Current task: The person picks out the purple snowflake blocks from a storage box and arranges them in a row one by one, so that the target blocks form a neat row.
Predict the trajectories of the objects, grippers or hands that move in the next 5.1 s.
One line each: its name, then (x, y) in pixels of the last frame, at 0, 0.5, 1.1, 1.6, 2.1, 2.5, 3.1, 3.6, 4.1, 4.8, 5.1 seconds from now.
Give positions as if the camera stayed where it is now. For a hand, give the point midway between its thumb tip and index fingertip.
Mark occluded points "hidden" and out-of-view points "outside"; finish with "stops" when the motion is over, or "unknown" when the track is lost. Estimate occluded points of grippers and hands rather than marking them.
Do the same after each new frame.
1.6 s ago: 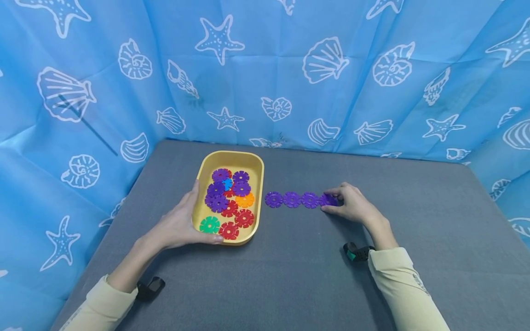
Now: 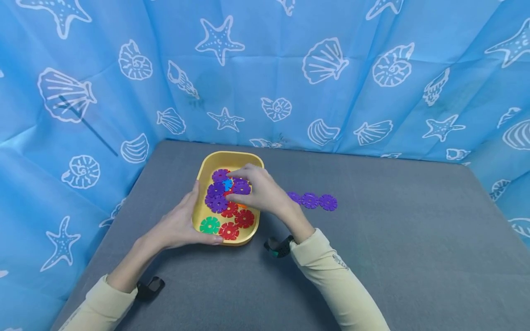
purple snowflake block: (218, 203) (218, 203) (218, 203) (218, 204) (218, 206) (217, 208) (217, 209) (216, 212) (214, 207) (224, 199) (231, 198)
right hand: (232, 189) (216, 198) (216, 207) (217, 207) (220, 212) (218, 212) (216, 211) (215, 216) (212, 210) (221, 201) (228, 200)

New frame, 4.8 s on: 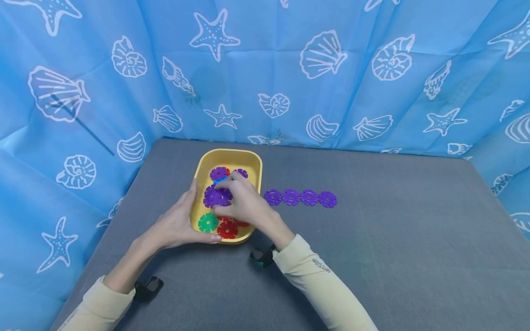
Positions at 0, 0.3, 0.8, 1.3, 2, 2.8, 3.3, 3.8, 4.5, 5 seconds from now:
purple snowflake block: (222, 198) (229, 197) (246, 195) (278, 196) (314, 192) (346, 197) (348, 199) stops
right hand: (219, 199) (226, 199) (242, 197) (273, 196) (313, 193) (347, 196) (347, 200) (347, 200) (331, 188) (283, 186)

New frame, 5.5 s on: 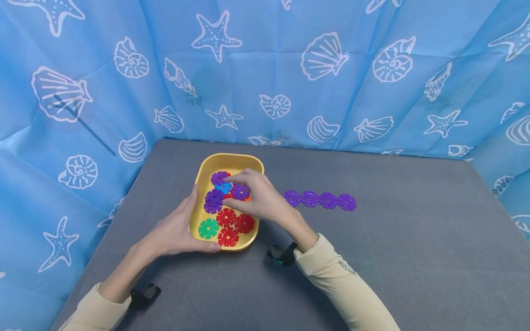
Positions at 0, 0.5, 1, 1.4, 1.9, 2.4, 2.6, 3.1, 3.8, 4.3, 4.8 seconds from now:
purple snowflake block: (214, 198) (214, 198) (215, 199) (214, 201) (214, 203) (214, 203) (213, 202) (215, 199) (226, 193) (253, 183) (279, 182)
right hand: (230, 193) (213, 201) (213, 199) (214, 200) (215, 206) (215, 206) (214, 204) (215, 199) (226, 193) (252, 184) (279, 182)

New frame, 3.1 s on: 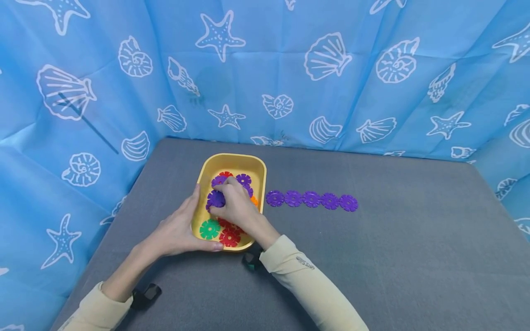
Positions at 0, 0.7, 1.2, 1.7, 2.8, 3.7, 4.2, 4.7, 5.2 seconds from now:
purple snowflake block: (217, 199) (228, 192) (255, 182) (281, 182) (341, 193) (370, 202) stops
right hand: (217, 198) (228, 193) (254, 183) (281, 182) (343, 192) (371, 204) stops

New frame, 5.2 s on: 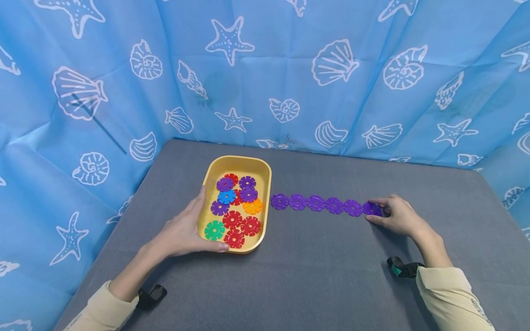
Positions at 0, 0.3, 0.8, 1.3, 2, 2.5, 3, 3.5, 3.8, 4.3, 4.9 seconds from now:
right hand: (373, 211) (369, 205) (331, 187) (278, 188) (226, 206) (220, 213) (221, 215) (221, 213) (221, 213) (219, 215) (217, 219)

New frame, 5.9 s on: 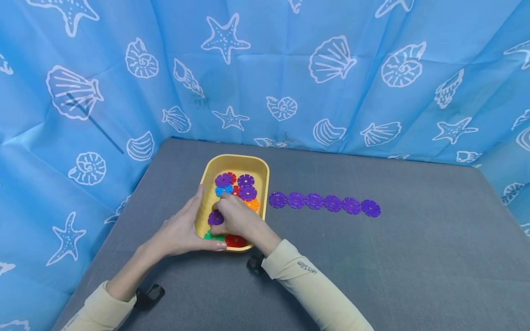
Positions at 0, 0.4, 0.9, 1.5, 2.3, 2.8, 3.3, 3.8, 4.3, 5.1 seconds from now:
purple snowflake block: (215, 218) (216, 219) (216, 220) (217, 209) (235, 201) (257, 197) (287, 195) (326, 197) (366, 201) (395, 210)
right hand: (217, 223) (215, 222) (215, 225) (216, 209) (234, 202) (255, 198) (284, 195) (325, 197) (367, 201) (396, 209)

